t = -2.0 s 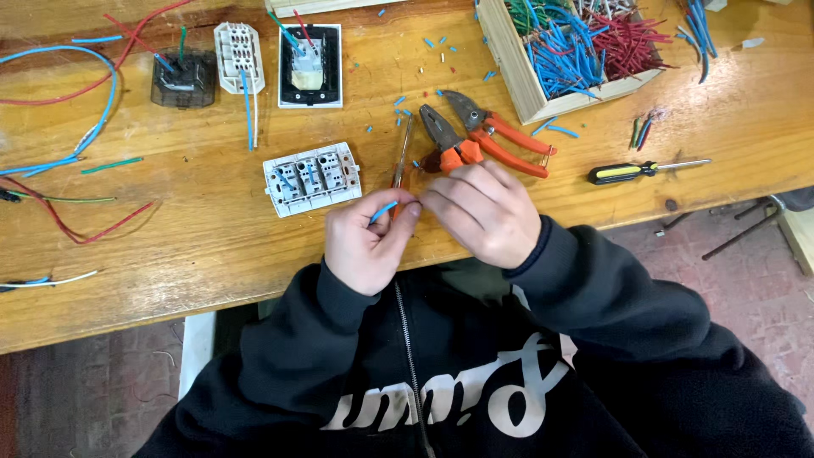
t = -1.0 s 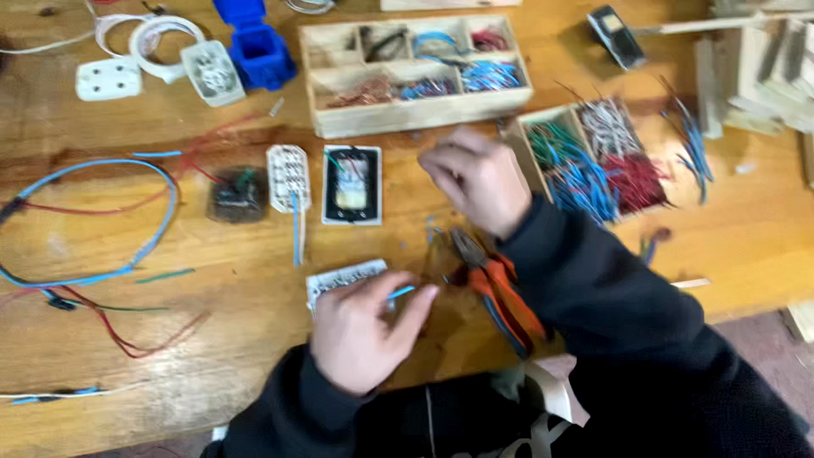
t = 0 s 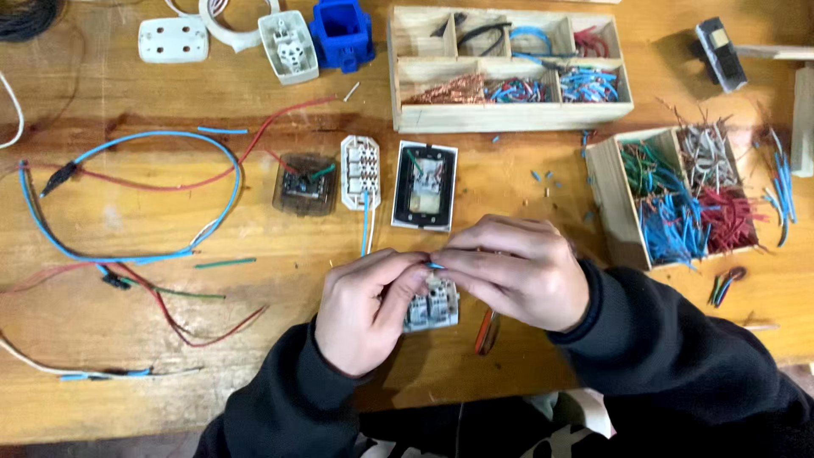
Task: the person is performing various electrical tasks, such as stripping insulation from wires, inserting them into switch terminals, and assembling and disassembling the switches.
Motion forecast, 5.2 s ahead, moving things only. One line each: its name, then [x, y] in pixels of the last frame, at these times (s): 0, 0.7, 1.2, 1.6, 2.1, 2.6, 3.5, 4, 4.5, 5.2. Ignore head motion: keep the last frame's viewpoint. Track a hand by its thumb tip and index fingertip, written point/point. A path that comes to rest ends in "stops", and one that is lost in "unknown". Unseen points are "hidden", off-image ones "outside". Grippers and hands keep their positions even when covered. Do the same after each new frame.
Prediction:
short blue wire with stripped ends: [434, 266] [426, 404] [441, 397] [463, 374] [441, 450] outside outside [436, 457] [448, 443] [449, 445]
orange-handled combination pliers: [557, 301] [557, 301] [557, 301] [555, 298] [658, 389] [585, 430] [577, 422] [579, 425] [582, 417] [580, 418]
left hand: [421, 269]/[431, 267] [402, 390]/[423, 383] [439, 375]/[454, 370] [462, 375]/[474, 378] [474, 449]/[481, 439] outside outside/[475, 456] [477, 457]/[476, 448] [485, 455]/[482, 420] outside/[481, 433]
right hand: [442, 276]/[433, 260] [440, 416]/[431, 420] [439, 404]/[446, 396] [541, 340]/[582, 328] [658, 457]/[629, 365] [574, 437]/[595, 425] [625, 425]/outside [627, 427]/outside [622, 414]/[636, 456] [626, 425]/[636, 457]

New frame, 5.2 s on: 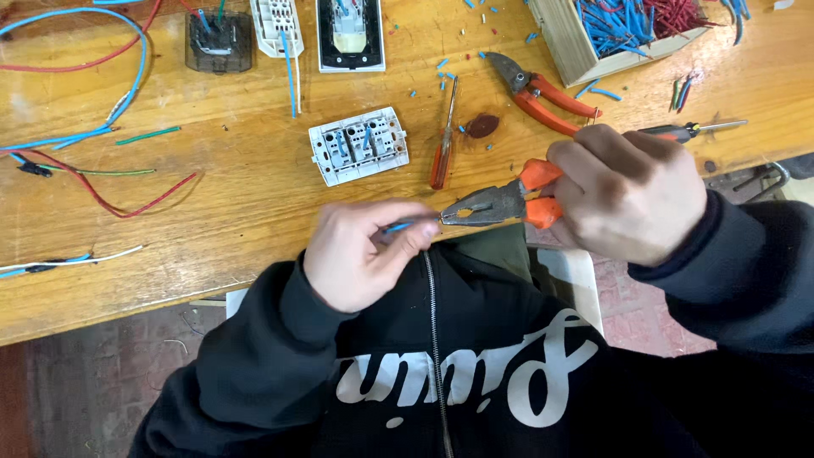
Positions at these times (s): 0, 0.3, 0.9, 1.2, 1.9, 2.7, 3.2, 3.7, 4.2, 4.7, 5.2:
short blue wire with stripped ends: [401, 228] [420, 222] [422, 221] [407, 224] [387, 230] [391, 243] [388, 232] [381, 232] [383, 237] [408, 212] [420, 227]
orange-handled combination pliers: [539, 195] [539, 193] [539, 196] [541, 196] [539, 190] [519, 182] [525, 189] [549, 183] [515, 181] [539, 179] [527, 183]
left hand: [433, 227]/[434, 217] [429, 228]/[428, 215] [427, 225]/[428, 216] [431, 218]/[430, 204] [423, 214]/[431, 234] [427, 231]/[430, 258] [417, 226]/[420, 251] [412, 217]/[419, 247] [414, 224]/[416, 256] [410, 216]/[416, 235] [414, 226]/[429, 257]
right hand: [581, 176]/[596, 204] [567, 177]/[591, 201] [557, 185]/[591, 200] [542, 193]/[587, 201] [539, 184]/[578, 195] [580, 141]/[550, 124] [528, 155]/[590, 193] [603, 163]/[576, 124] [570, 144]/[549, 130] [578, 172]/[601, 193] [594, 155]/[591, 193]

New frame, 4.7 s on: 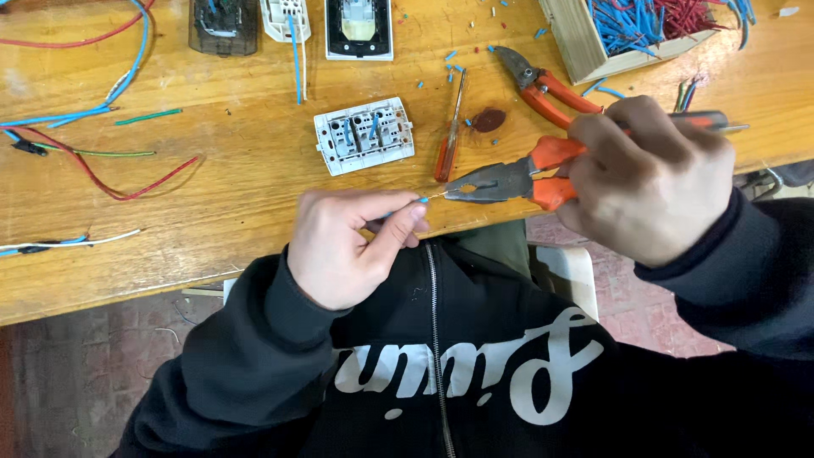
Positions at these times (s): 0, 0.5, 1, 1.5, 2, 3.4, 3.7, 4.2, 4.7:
short blue wire with stripped ends: [417, 204] [430, 219] [394, 224] [427, 211] [393, 221] [405, 210] [425, 207] [432, 215] [403, 205]
left hand: [420, 207]/[424, 227] [425, 217]/[437, 249] [429, 221]/[439, 232] [428, 219]/[435, 231] [427, 207]/[435, 224] [429, 211]/[426, 198] [427, 212]/[432, 218] [430, 220]/[436, 225] [438, 231]/[435, 192]
right hand: [588, 169]/[610, 190] [607, 151]/[602, 189] [605, 163]/[583, 164] [589, 169]/[597, 181] [601, 165]/[606, 191] [591, 179]/[603, 181] [591, 177]/[609, 183] [602, 147]/[576, 147] [580, 167]/[586, 181]

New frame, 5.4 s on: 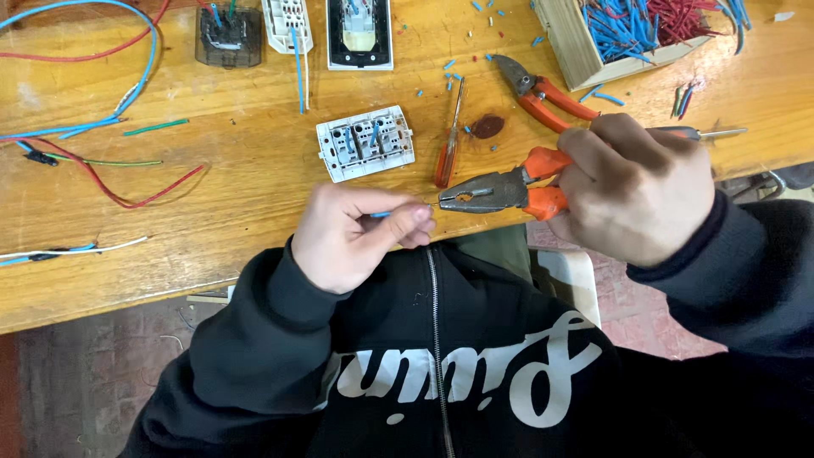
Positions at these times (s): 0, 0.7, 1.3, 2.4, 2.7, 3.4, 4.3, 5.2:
short blue wire with stripped ends: [385, 215] [381, 217] [425, 218] [428, 209] [432, 221] [395, 225] [418, 209] [395, 218]
left hand: [422, 215]/[432, 217] [420, 211]/[417, 209] [425, 216]/[428, 240] [428, 214]/[429, 207] [427, 225]/[437, 239] [427, 220]/[426, 212] [423, 214]/[423, 202] [427, 218]/[429, 211]
right hand: [577, 171]/[592, 190] [565, 161]/[591, 183] [598, 152]/[591, 174] [556, 171]/[577, 183] [592, 159]/[601, 185] [575, 160]/[597, 196] [572, 166]/[593, 199] [568, 180]/[593, 204]

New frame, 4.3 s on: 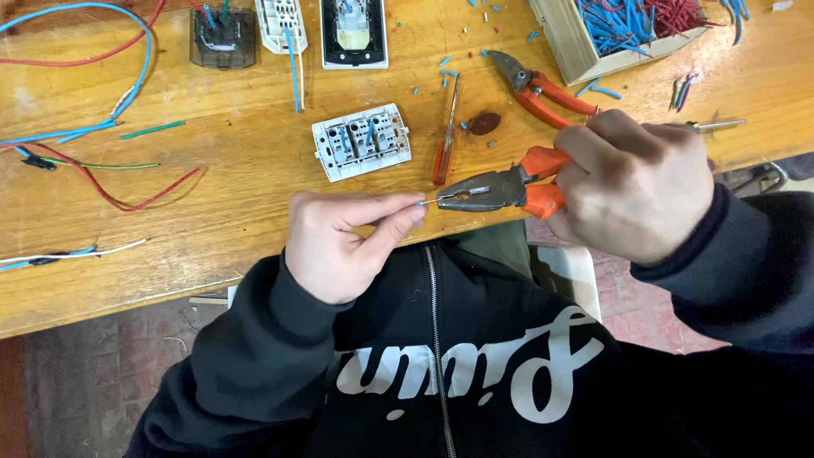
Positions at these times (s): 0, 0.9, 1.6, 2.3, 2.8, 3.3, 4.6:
short blue wire with stripped ends: [413, 206] [391, 216] [385, 217] [397, 212] [396, 209] [399, 208] [409, 201]
left hand: [418, 212]/[418, 199] [422, 216]/[424, 209] [422, 213]/[433, 223] [417, 214]/[416, 200] [422, 225]/[424, 205] [417, 236]/[425, 210] [412, 208]/[411, 196]
right hand: [568, 161]/[589, 194] [564, 175]/[590, 198] [547, 176]/[580, 196] [545, 181]/[583, 198] [552, 169]/[590, 197] [545, 170]/[587, 193] [543, 190]/[585, 195]

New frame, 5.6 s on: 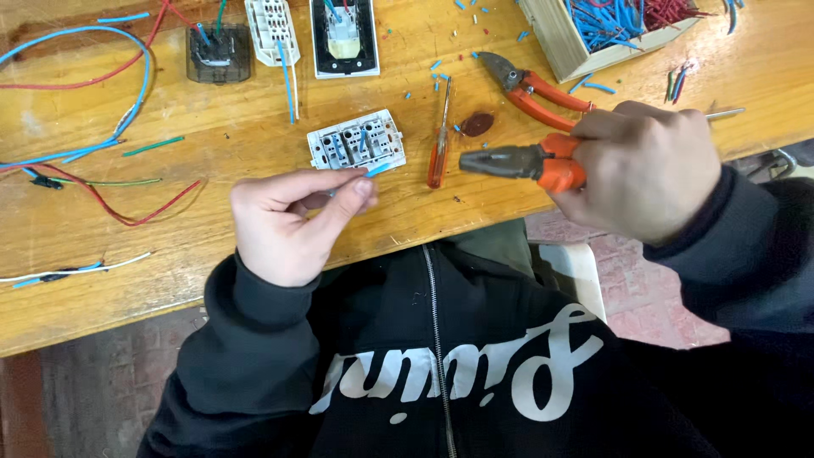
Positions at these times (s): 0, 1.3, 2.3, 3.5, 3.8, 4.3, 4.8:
short blue wire with stripped ends: [369, 174] [442, 203] [433, 195] [440, 196] [451, 193] [591, 98] hidden
orange-handled combination pliers: [558, 164] [506, 114] stops
left hand: [368, 188]/[363, 178] [433, 207]/[437, 236] [426, 204]/[428, 199] [433, 205]/[438, 207] [442, 206]/[452, 215] [496, 203]/[492, 200] [521, 183]/[513, 157]
right hand: [555, 160]/[565, 152] [460, 184]/[452, 186] [464, 190]/[466, 163] [477, 178]/[468, 158] [453, 198]/[444, 189] [596, 101]/[583, 87] [587, 80]/[567, 87]

